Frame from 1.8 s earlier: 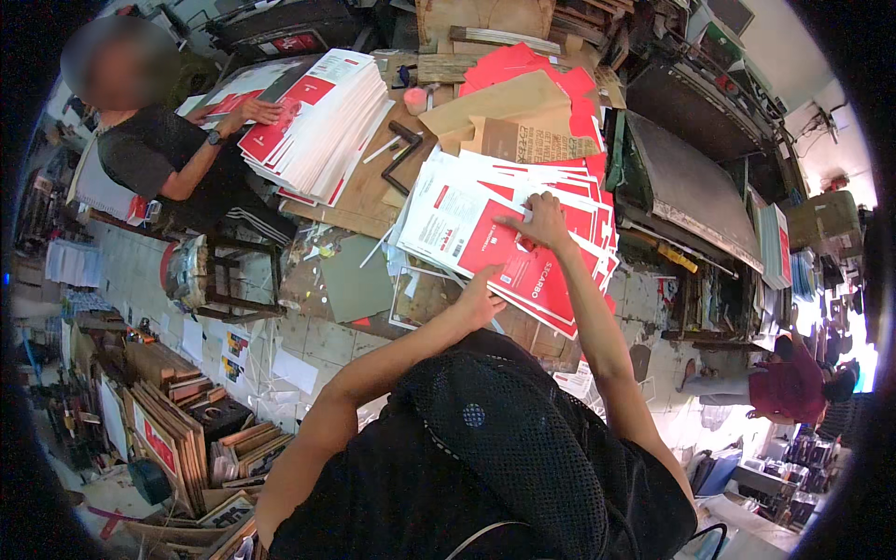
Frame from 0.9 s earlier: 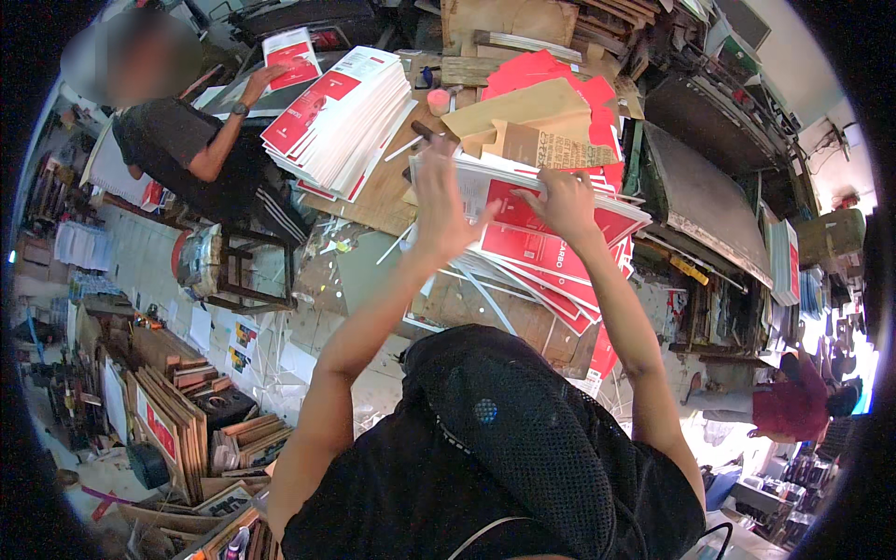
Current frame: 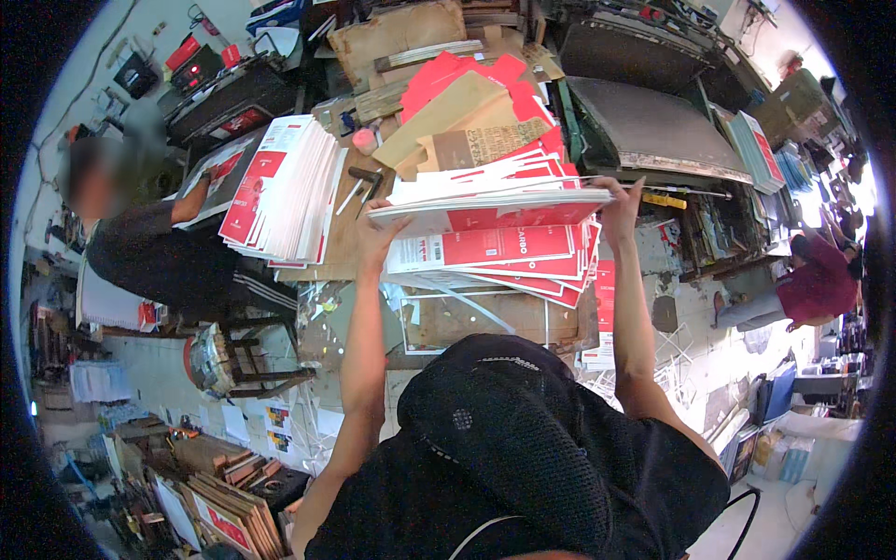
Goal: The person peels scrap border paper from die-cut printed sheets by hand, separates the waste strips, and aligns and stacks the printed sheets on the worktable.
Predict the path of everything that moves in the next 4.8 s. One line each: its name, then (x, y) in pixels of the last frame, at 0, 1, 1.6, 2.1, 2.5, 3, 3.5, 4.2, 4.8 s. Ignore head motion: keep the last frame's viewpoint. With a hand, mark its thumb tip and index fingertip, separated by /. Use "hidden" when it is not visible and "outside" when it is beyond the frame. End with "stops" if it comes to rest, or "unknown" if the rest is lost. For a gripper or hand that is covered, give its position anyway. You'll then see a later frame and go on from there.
first batch of red and white printed sheets: (490, 211) (427, 131) (469, 167) (468, 166) (470, 163) (434, 207) (434, 211) (416, 225) (360, 209)
white scrap paper borders: hidden hidden hidden hidden hidden hidden hidden (521, 147) (413, 136)
left hand: (414, 218)/(397, 208) (402, 175)/(374, 161) (441, 189)/(434, 175) (419, 188)/(417, 186) (421, 195)/(422, 189) (382, 223)/(415, 205) (369, 242)/(393, 232) (364, 221)/(390, 214) (303, 202)/(335, 172)
right hand: (639, 182)/(593, 182) (503, 152)/(494, 146) (503, 171)/(502, 157) (523, 169)/(515, 161) (520, 168)/(509, 173) (494, 240)/(511, 258) (507, 182)/(499, 197) (535, 75)/(542, 84) (453, 121)/(455, 98)

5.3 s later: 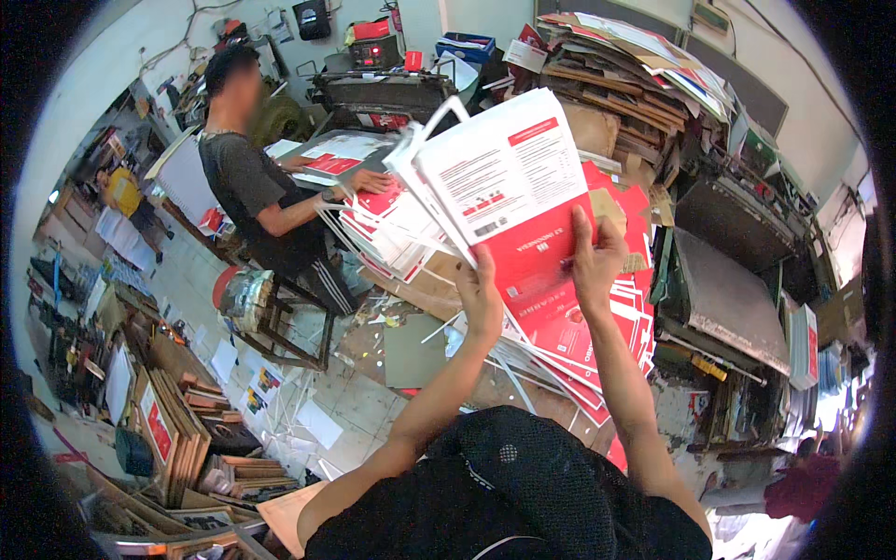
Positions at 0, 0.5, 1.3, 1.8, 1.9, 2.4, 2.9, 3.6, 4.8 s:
first batch of red and white printed sheets: (521, 217) (524, 237) (696, 258) (723, 314) (718, 297) (686, 281) (627, 267) (566, 312) (556, 319)
white scrap paper borders: (399, 189) (429, 283) (348, 277) (273, 387) (275, 409) (367, 477) (367, 477) hidden hidden
left hand: (473, 249)/(474, 236) (449, 250)/(461, 234) (298, 260)/(316, 273) (262, 378)/(267, 393) (290, 408)/(291, 419) (360, 444)/(348, 458) (532, 298)/(523, 280) (498, 294)/(492, 282) (486, 303)/(478, 290)
right hand: (573, 211)/(575, 232) (573, 224)/(575, 235) (727, 252)/(710, 235) (701, 297)/(695, 287) (695, 296)/(691, 286) (693, 292)/(690, 281) (678, 284)/(654, 262) (636, 334)/(641, 322) (629, 345)/(640, 328)

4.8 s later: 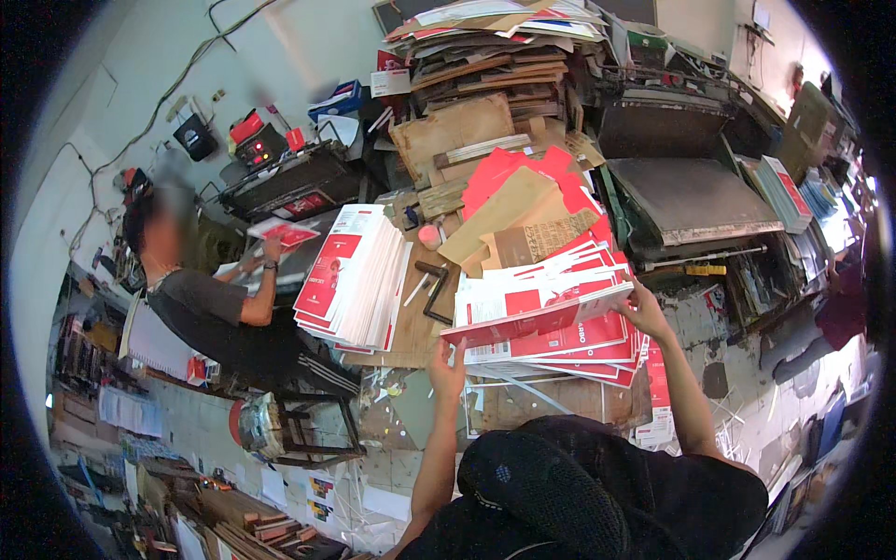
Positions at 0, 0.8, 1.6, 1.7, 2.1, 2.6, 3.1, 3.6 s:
first batch of red and white printed sheets: (536, 316) (710, 265) (733, 341) (727, 342) (668, 366) stops
second batch of red and white printed sheets: (532, 298) (532, 298) (532, 298) (532, 298) (532, 298) (540, 322) (533, 327) (542, 330)
left hand: (461, 342)/(449, 332) (461, 322)/(451, 302) (436, 359)/(426, 345) (448, 358)/(438, 341) (489, 379)/(483, 355) (536, 360)/(543, 364) (549, 350)/(559, 349) (565, 355)/(570, 357)
right hand: (616, 306)/(619, 284) (766, 302)/(763, 293) (759, 393)/(756, 385) (749, 401)/(745, 394) (673, 454)/(655, 462) (617, 308)/(623, 296) (540, 307)/(551, 280) (541, 307)/(566, 292)

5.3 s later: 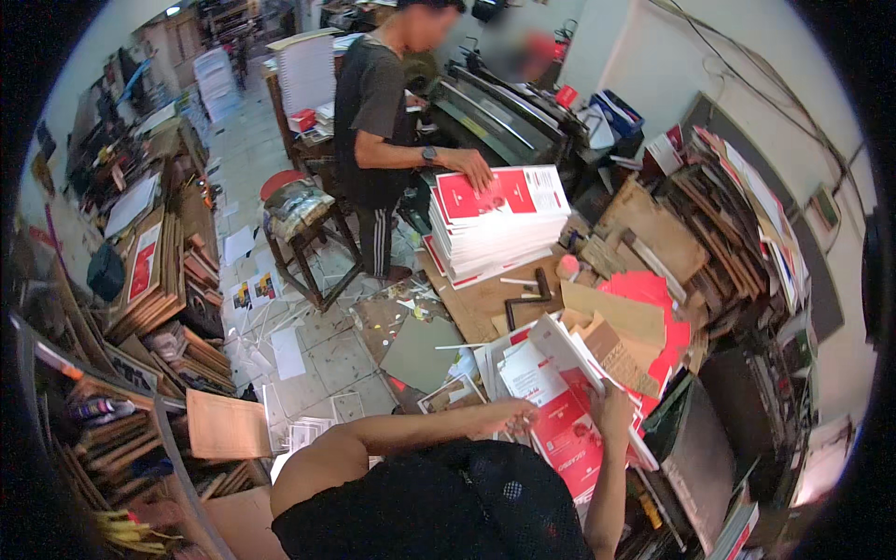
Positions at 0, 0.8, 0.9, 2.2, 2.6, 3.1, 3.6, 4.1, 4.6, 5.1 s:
second batch of red and white printed sheets: (588, 378) (627, 384) (628, 386) (577, 353) (579, 360) (576, 353) (576, 359) (591, 357) (578, 320) (521, 326)
white scrap paper borders: hidden hidden hidden hidden hidden hidden hidden hidden (669, 412) (675, 372)
left hand: (535, 411)/(540, 417) (595, 375)/(599, 364) (596, 376)/(599, 365) (552, 315)/(555, 319) (556, 318)/(560, 318) (550, 307)/(556, 309) (560, 314)/(573, 320) (570, 301)/(584, 304) (577, 284)/(588, 302) (551, 299)/(564, 313)
right hand: (592, 390)/(602, 392) (631, 402)/(637, 396) (631, 404)/(636, 398) (604, 384)/(607, 382) (615, 390)/(604, 399) (603, 386)/(606, 383) (605, 392)/(596, 385) (617, 405)/(603, 405) (663, 415)/(639, 416) (702, 372)/(686, 379)

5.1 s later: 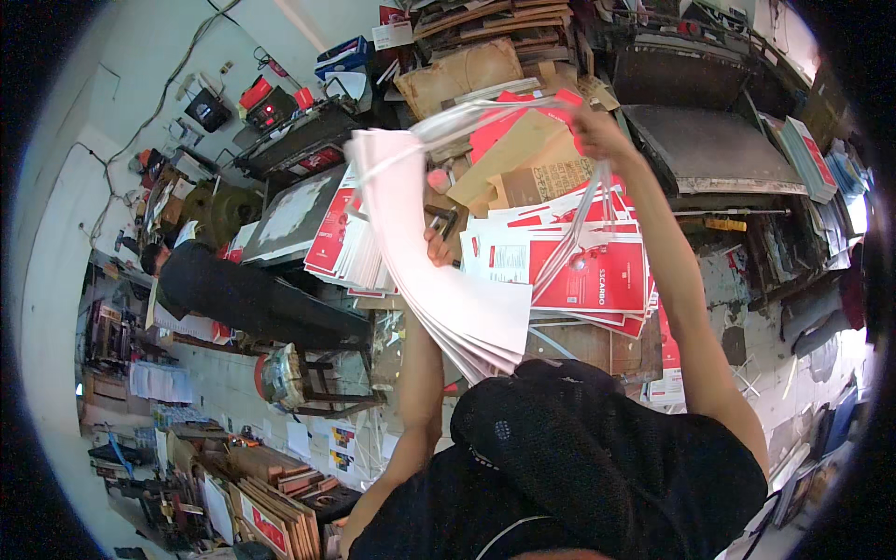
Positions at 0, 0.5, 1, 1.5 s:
second batch of red and white printed sheets: (427, 273) (434, 210) (448, 210) (425, 220)
white scrap paper borders: (560, 140) (410, 89) (437, 139) (425, 176)
left hand: (413, 235)/(431, 231) (370, 212)/(397, 191) (399, 235)/(418, 216) (359, 257)/(375, 222)
right hand: (576, 111)/(577, 131) (486, 154)/(494, 129) (500, 178)/(512, 192) (558, 200)/(557, 187)

